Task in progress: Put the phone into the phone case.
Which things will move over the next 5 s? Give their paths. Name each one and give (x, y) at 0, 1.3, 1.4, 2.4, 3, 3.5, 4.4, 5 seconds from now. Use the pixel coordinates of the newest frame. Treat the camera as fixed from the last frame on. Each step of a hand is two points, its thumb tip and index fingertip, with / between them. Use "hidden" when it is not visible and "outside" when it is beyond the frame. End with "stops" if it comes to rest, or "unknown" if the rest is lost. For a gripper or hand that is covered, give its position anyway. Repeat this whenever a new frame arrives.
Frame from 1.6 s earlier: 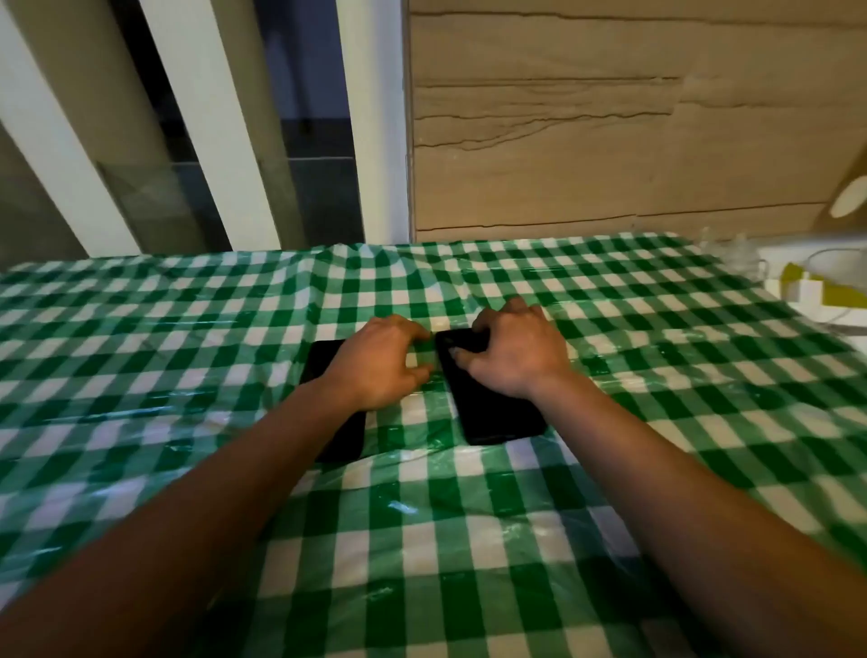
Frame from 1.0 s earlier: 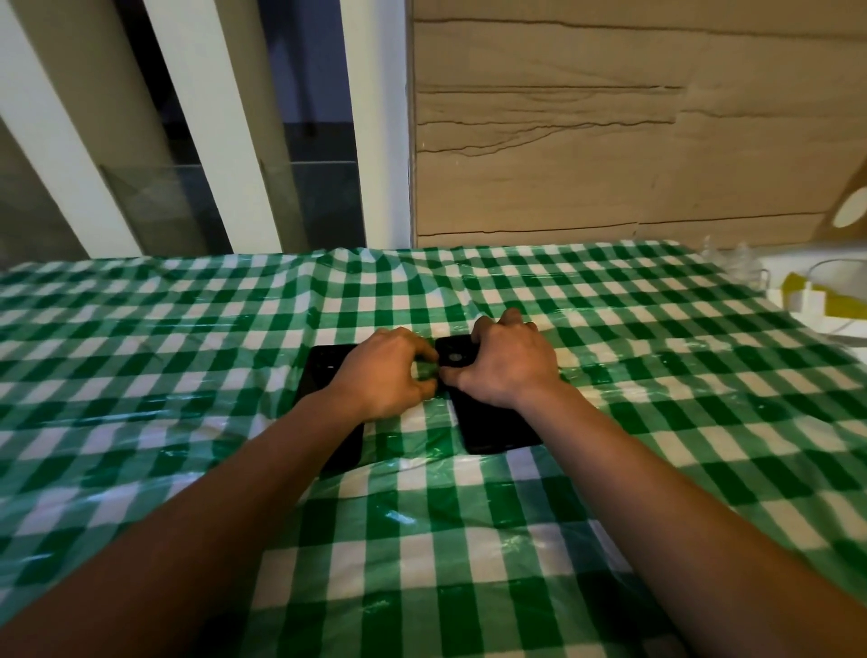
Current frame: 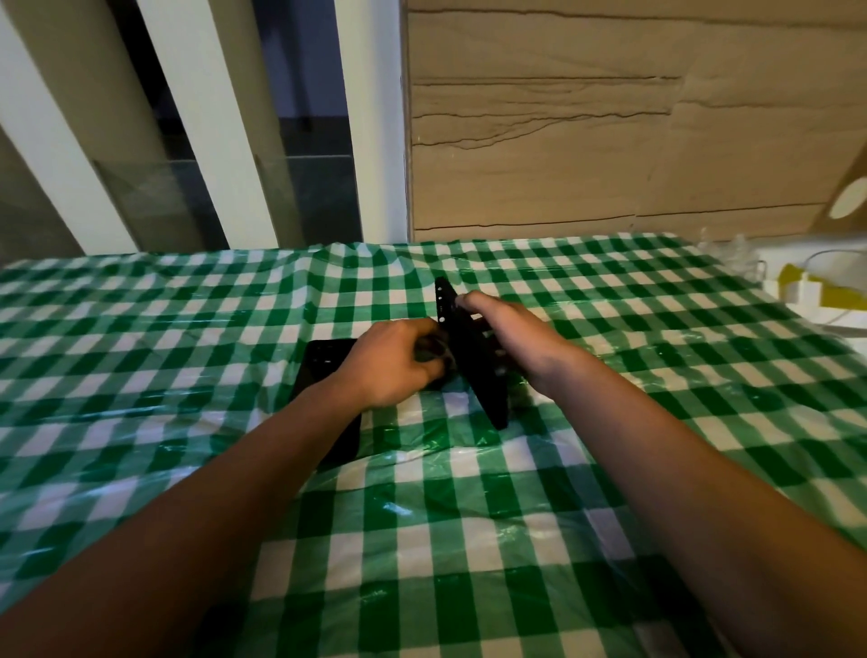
black phone case: (473, 353) (469, 379) (469, 383) (464, 368) stops
black smartphone: (320, 380) (320, 380) (320, 380) (320, 380) (294, 403) (283, 390) (268, 368) (344, 358)
left hand: (444, 363)/(449, 339) (439, 358)/(434, 330) (441, 361)/(433, 335) (370, 382)/(335, 340) (368, 359)/(335, 334) (362, 357)/(340, 319) (297, 324)/(286, 326) (347, 331)/(356, 321)
right hand: (455, 293)/(444, 316) (479, 356)/(488, 345) (480, 360)/(487, 349) (372, 352)/(371, 344) (375, 347)/(361, 355) (353, 329)/(336, 334) (344, 335)/(337, 325) (376, 308)/(381, 300)

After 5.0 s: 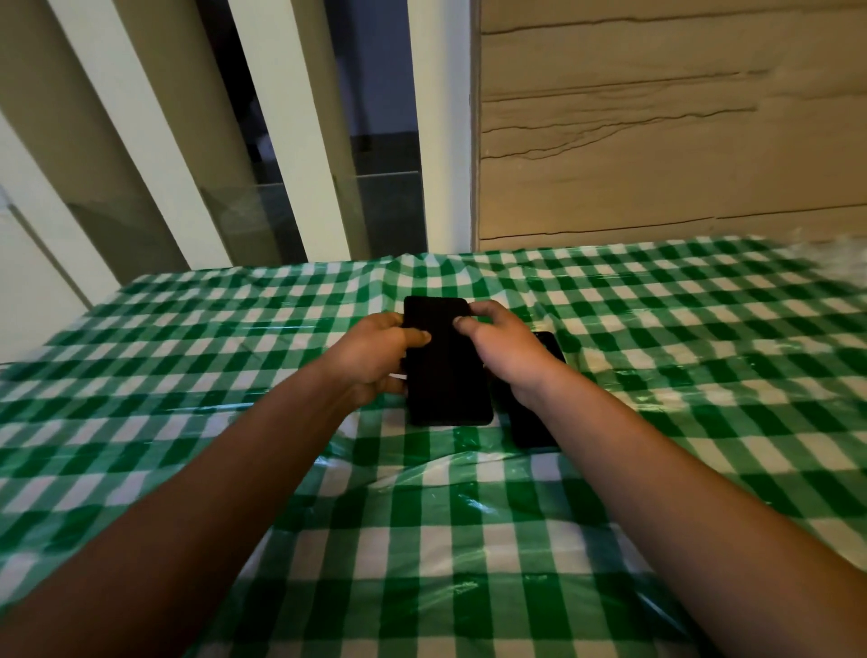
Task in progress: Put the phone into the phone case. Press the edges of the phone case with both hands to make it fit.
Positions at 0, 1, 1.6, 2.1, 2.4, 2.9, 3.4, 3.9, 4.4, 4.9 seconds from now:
black phone case: (528, 414) (528, 414) (530, 390) (508, 395) stops
black smartphone: (446, 361) (570, 363) (607, 368) (568, 372) (546, 374) (532, 380) (514, 384) (510, 385) (511, 379) (512, 377)
left hand: (427, 337)/(435, 328) (479, 338)/(478, 328) (504, 347)/(486, 326) (473, 322)/(478, 325) (466, 316)/(486, 318) (482, 316)/(487, 320) (472, 320)/(479, 314) (477, 320)/(489, 314) (478, 319)/(488, 318) (480, 318)/(486, 321)
right hand: (453, 315)/(456, 308) (565, 312)/(565, 310) (595, 316)/(600, 313) (553, 314)/(553, 312) (533, 316)/(529, 316) (514, 321)/(515, 319) (501, 324)/(529, 327) (488, 320)/(484, 321) (484, 319)/(480, 327) (483, 323)/(481, 328)

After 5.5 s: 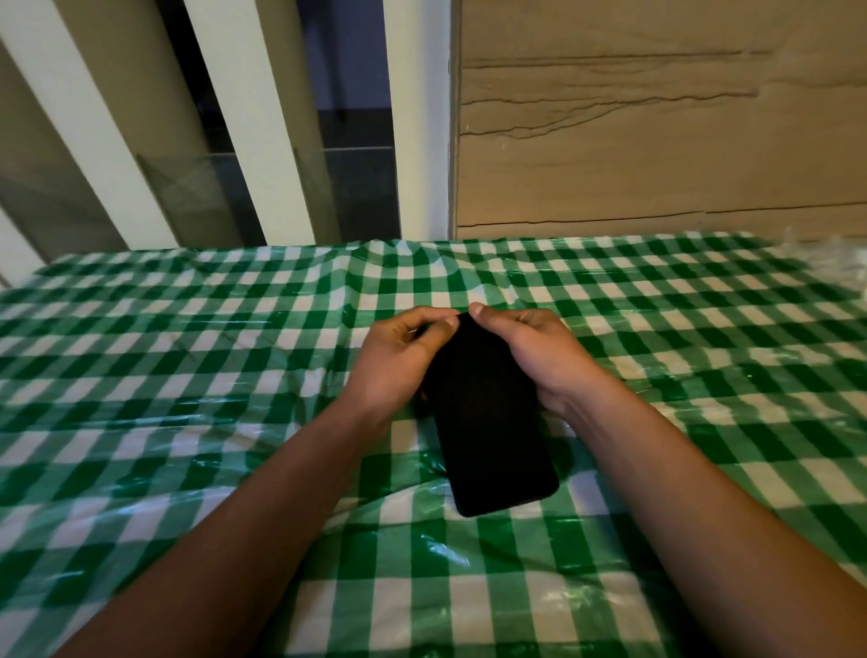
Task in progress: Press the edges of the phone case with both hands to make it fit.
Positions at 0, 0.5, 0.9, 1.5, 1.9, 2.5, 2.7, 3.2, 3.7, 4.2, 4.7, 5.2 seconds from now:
black phone case: (485, 411) (486, 404) (482, 394) (476, 385) (467, 378) (459, 370) (450, 362) (444, 354) (439, 346) (431, 339) (439, 327) (469, 354)
black smartphone: (485, 411) (486, 404) (482, 394) (476, 385) (467, 378) (459, 370) (450, 362) (444, 354) (439, 346) (431, 339) (439, 327) (469, 354)
left hand: (451, 318)/(467, 317) (445, 313)/(455, 312) (430, 305)/(444, 304) (427, 303)/(434, 298) (422, 300)/(427, 300) (412, 296)/(415, 291) (403, 292)/(406, 290) (392, 290)/(398, 291) (380, 286)/(391, 286) (369, 287)/(377, 285) (370, 292)/(380, 294) (438, 322)/(451, 337)
right hand: (466, 309)/(453, 325) (461, 316)/(453, 336) (453, 321)/(454, 357) (457, 331)/(460, 364) (456, 335)/(454, 362) (460, 334)/(456, 355) (465, 332)/(459, 353) (467, 328)/(460, 353) (473, 324)/(469, 355) (484, 315)/(473, 342) (498, 302)/(487, 322) (522, 291)/(507, 299)

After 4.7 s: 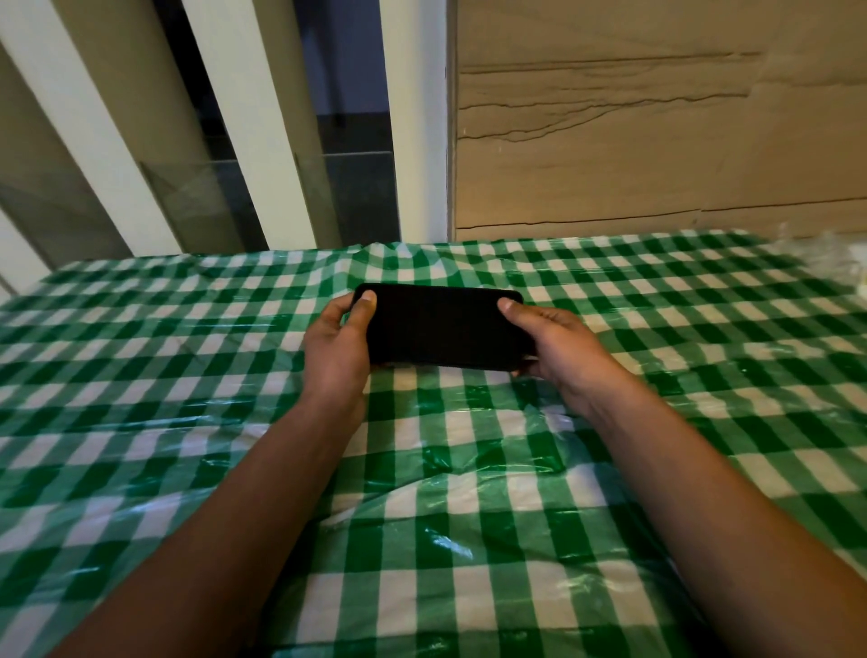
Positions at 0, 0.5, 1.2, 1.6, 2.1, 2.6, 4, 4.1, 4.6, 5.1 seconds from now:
black phone case: (439, 327) (469, 352) (464, 402) (450, 419) (442, 428) (441, 420) (449, 403) (455, 406) (455, 386) (446, 379)
black smartphone: (439, 327) (469, 352) (464, 402) (450, 419) (442, 428) (441, 420) (449, 403) (455, 406) (455, 386) (446, 379)
left hand: (371, 293)/(382, 295) (438, 322)/(451, 336) (468, 352)/(475, 388) (468, 341)/(482, 381) (459, 331)/(476, 372) (449, 322)/(468, 360) (437, 319)/(461, 339) (444, 321)/(463, 334) (426, 309)/(443, 314) (414, 302)/(431, 306)
right hand: (496, 301)/(485, 321) (519, 291)/(505, 298) (486, 315)/(475, 334) (465, 330)/(456, 350) (467, 322)/(454, 343) (465, 326)/(459, 357) (481, 319)/(472, 347) (479, 317)/(470, 345) (469, 332)/(459, 351) (465, 343)/(455, 363)

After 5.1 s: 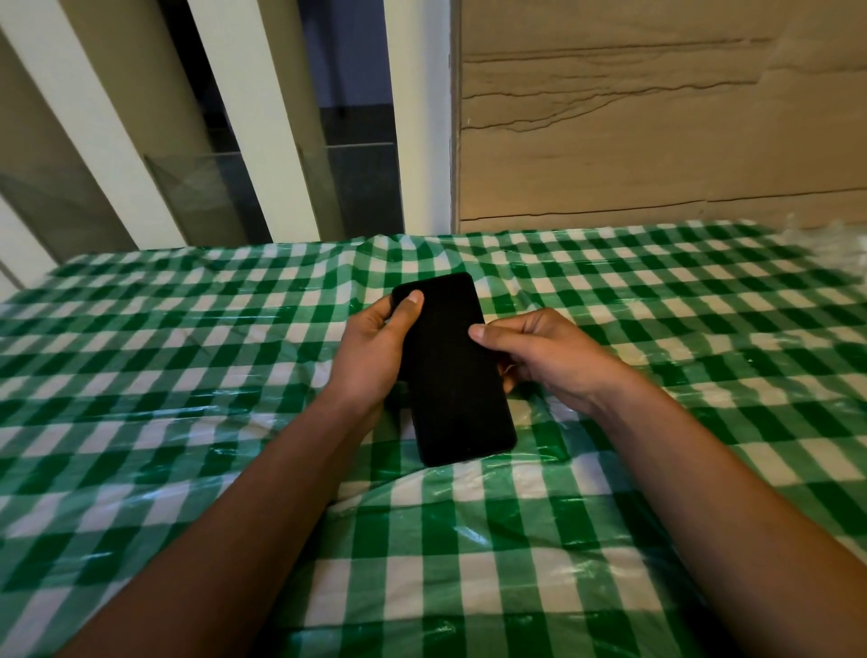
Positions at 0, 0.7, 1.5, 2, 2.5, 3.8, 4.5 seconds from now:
black phone case: (451, 369) (437, 354) (415, 332) (457, 317) (478, 329) (479, 384) (457, 413)
black smartphone: (451, 369) (437, 354) (415, 332) (457, 317) (478, 329) (479, 384) (457, 413)
left hand: (418, 292)/(436, 297) (395, 281)/(414, 283) (353, 272)/(365, 278) (382, 280)/(399, 298) (424, 289)/(439, 326) (474, 349)/(472, 391) (477, 345)/(479, 389)
right hand: (469, 334)/(460, 353) (461, 352)/(461, 372) (468, 346)/(463, 364) (503, 294)/(491, 304) (529, 280)/(518, 284) (494, 307)/(488, 318) (469, 325)/(461, 339)

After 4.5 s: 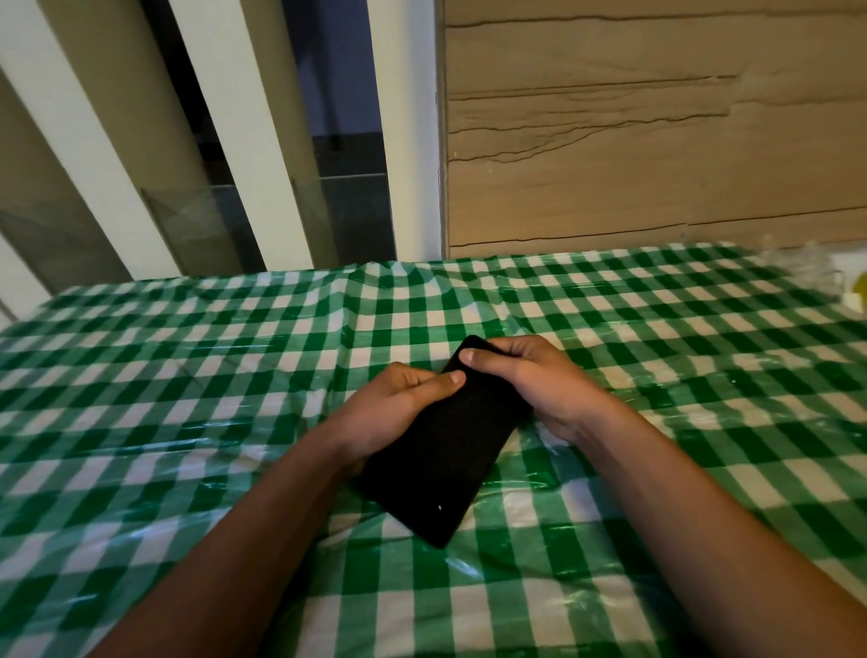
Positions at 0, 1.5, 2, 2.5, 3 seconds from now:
black phone case: (447, 441) (443, 385) (456, 394) (459, 400) (458, 413)
black smartphone: (447, 441) (443, 385) (456, 394) (459, 400) (458, 413)
left hand: (465, 373)/(468, 417) (424, 334)/(452, 358) (433, 353)/(437, 342) (434, 372)/(425, 345) (438, 383)/(414, 367)
right hand: (457, 354)/(450, 366) (467, 350)/(462, 360) (475, 363)/(465, 342) (474, 369)/(478, 343) (468, 382)/(479, 360)

